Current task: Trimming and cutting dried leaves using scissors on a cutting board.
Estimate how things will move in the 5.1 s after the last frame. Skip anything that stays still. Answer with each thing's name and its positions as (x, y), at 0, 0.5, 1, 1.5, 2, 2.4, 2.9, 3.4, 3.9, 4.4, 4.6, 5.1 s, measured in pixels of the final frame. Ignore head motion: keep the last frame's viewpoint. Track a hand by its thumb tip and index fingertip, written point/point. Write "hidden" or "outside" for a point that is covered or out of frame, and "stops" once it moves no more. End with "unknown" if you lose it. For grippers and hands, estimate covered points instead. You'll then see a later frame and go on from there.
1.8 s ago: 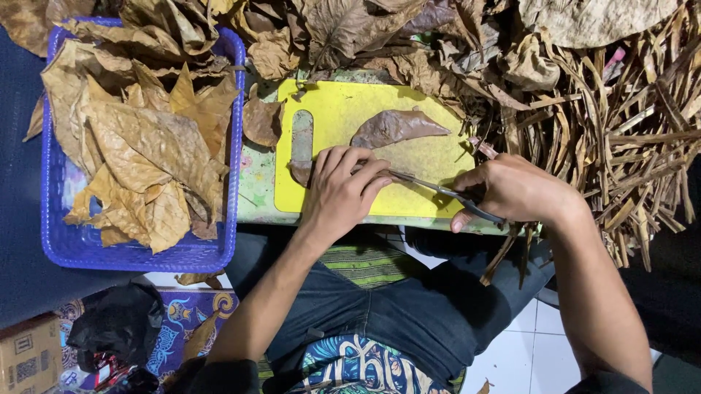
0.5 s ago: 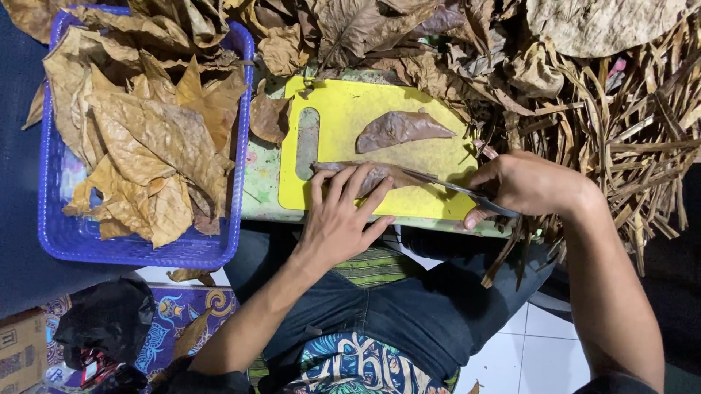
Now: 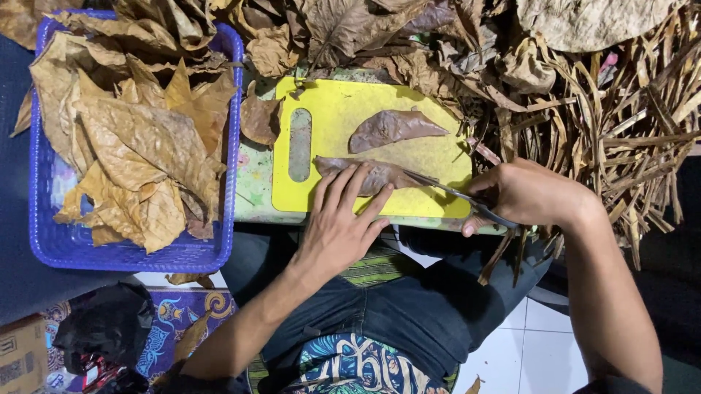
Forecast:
black-handled scissors: (460, 197) (452, 190) (457, 204) (453, 198) (453, 194) (456, 195) (453, 193) (454, 197) (443, 188) (450, 191) stops
left hand: (388, 221)/(391, 182) (388, 217)/(394, 185) (397, 235)/(397, 187) (389, 229)/(394, 188) (388, 224)/(397, 189) (387, 222)/(397, 189) (387, 222)/(397, 189) (390, 222)/(391, 185) (388, 221)/(392, 187) stops
right hand: (492, 213)/(467, 195) (470, 205)/(450, 184) (480, 217)/(462, 201) (451, 239)/(447, 192) (457, 224)/(454, 189) (453, 234)/(454, 178) (447, 229)/(445, 184) (451, 230)/(484, 212) (454, 209)/(442, 189) (459, 221)/(477, 202) (454, 229)/(463, 197) (455, 227)/(435, 179)

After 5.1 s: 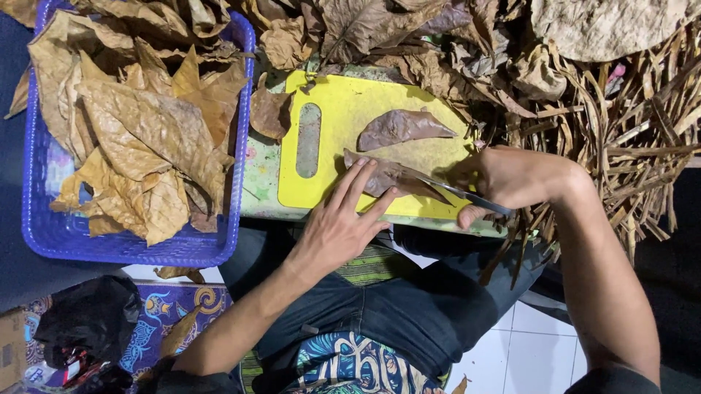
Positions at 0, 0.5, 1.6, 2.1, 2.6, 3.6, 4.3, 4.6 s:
black-handled scissors: (460, 193) (482, 198) (462, 207) (443, 198) (443, 192) (427, 188) (431, 182) (450, 187)
left hand: (388, 223)/(394, 187) (389, 223)/(393, 189) (397, 231)/(402, 189) (392, 222)/(404, 190) (392, 224)/(406, 196) (364, 197)/(375, 182) stops
right hand: (462, 227)/(439, 179) (505, 223)/(530, 215) (455, 237)/(476, 219) (433, 229)/(462, 210) (440, 228)/(455, 199) (418, 229)/(450, 202) (443, 200)/(433, 171) (456, 200)/(450, 179)

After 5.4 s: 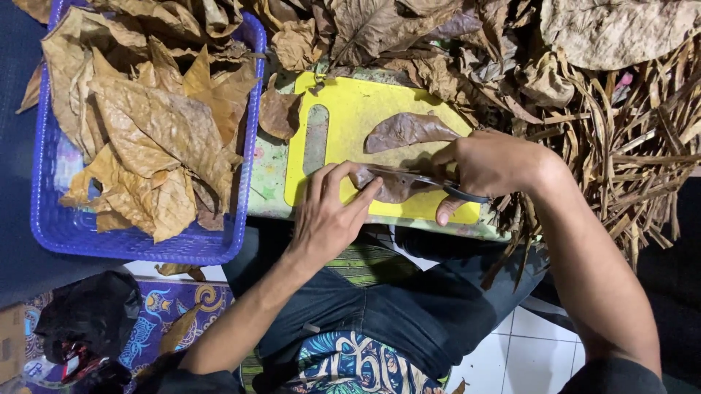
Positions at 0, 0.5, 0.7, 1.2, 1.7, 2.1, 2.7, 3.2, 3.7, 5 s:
black-handled scissors: (436, 183) (445, 197) (444, 199) (442, 193) (440, 194) (431, 195) (428, 192) (415, 193) (421, 193) (403, 173)
brown leaf half with pointed tip: (392, 185) (403, 193) (405, 194) (407, 193) (409, 195) (409, 196) (410, 196) (407, 199) (410, 199) (389, 190)
left hand: (364, 196)/(379, 183) (396, 231)/(405, 200) (393, 228)/(406, 201) (392, 228)/(406, 201) (390, 228)/(406, 201) (390, 228)/(406, 200) (390, 228)/(406, 201) (392, 229)/(405, 201) (389, 230)/(405, 202) (378, 193)/(382, 184)
right hand: (448, 203)/(432, 171) (451, 227)/(437, 193) (466, 209)/(430, 185) (463, 200)/(434, 180) (459, 211)/(440, 192) (439, 217)/(429, 197) (437, 219)/(422, 187) (424, 219)/(410, 187) (432, 206)/(413, 184) (441, 177)/(429, 169)

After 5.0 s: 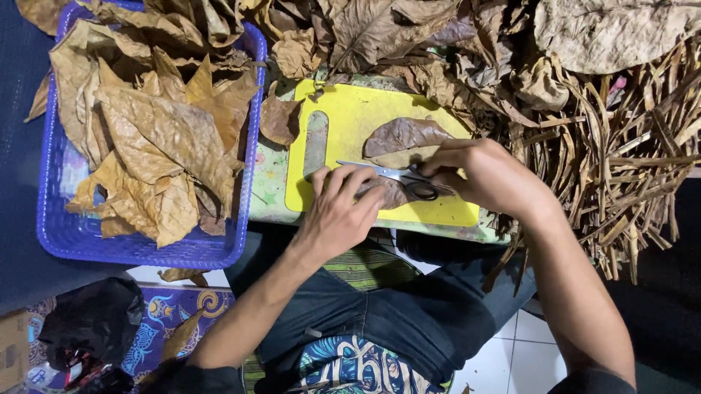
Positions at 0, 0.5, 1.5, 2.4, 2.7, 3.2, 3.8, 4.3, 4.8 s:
black-handled scissors: (396, 176) (396, 176) (396, 176) (396, 176) (396, 176) (396, 176) (396, 176) (396, 176) (401, 138)
brown leaf half with pointed tip: (390, 194) (388, 195) (384, 193) (384, 193) (384, 193) (379, 198) (377, 195) (376, 204) (265, 155)
brown crescent leaf half: (405, 135) (405, 135) (405, 135) (393, 133) (394, 134) (380, 184) (381, 188) (377, 200) (269, 149)
thin brown leaf stem: (440, 186) (444, 192) (644, 168) hidden hidden hidden hidden hidden hidden
left hand: (378, 196)/(382, 188) (379, 194)/(381, 184) (379, 196)/(377, 179) (385, 206)/(381, 182) (381, 206)/(382, 182) (372, 210)/(367, 196) (353, 196)/(366, 178) (365, 205)/(364, 161) (242, 176)/(229, 155)
right hand: (440, 180)/(428, 173) (452, 204)/(452, 192) (658, 192)/(657, 163) (417, 151)/(411, 140) (417, 155)/(410, 140) (415, 199)/(407, 183) (406, 201)/(407, 176) (400, 231)/(397, 200) (415, 175)/(401, 143)

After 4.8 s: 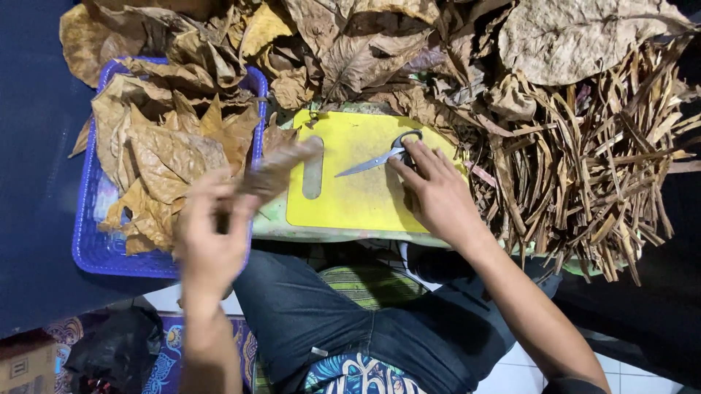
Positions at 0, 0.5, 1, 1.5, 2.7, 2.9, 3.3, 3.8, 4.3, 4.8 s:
black-handled scissors: (388, 156) (391, 173) (389, 171) (377, 188) (377, 188) (377, 188) (377, 188) (377, 188) (390, 194) (402, 199)
brown leaf half with pointed tip: (269, 177) (162, 179) stops
brown crescent leaf half: (273, 172) (166, 174) stops
whole tan oval leaf: hidden hidden hidden hidden hidden (453, 83) (403, 165) (343, 174) (367, 180) (332, 165)
left hand: (251, 194)/(239, 177) (204, 194)/(191, 171) (231, 192)/(216, 167) (368, 193)/(367, 177) (364, 189)/(367, 177) (360, 186)/(369, 176) (291, 168)/(327, 138) (307, 185)/(309, 162) (357, 245)/(354, 232) (369, 208)/(375, 184)
right hand: (406, 188)/(389, 161) (409, 198)/(397, 176) (406, 198)/(394, 176) (405, 136)/(401, 128) unknown

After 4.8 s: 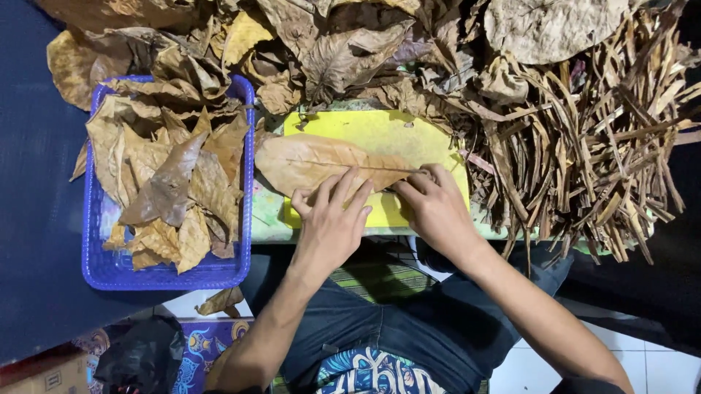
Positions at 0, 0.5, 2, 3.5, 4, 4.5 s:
black-handled scissors: (401, 194) (413, 198) (413, 200) (407, 198) stops
whole tan oval leaf: (326, 165) (322, 169) (308, 196) (306, 204) stops
left hand: (367, 205)/(372, 181) (355, 209)/(349, 187) (351, 208)/(384, 186) (391, 178)/(388, 173) (388, 183)/(389, 180) (385, 184)/(386, 181)
right hand: (401, 197)/(396, 188) (439, 214)/(442, 205) (400, 222)/(420, 233) (396, 220)/(412, 231) (395, 224)/(416, 234) (395, 228)/(418, 232)

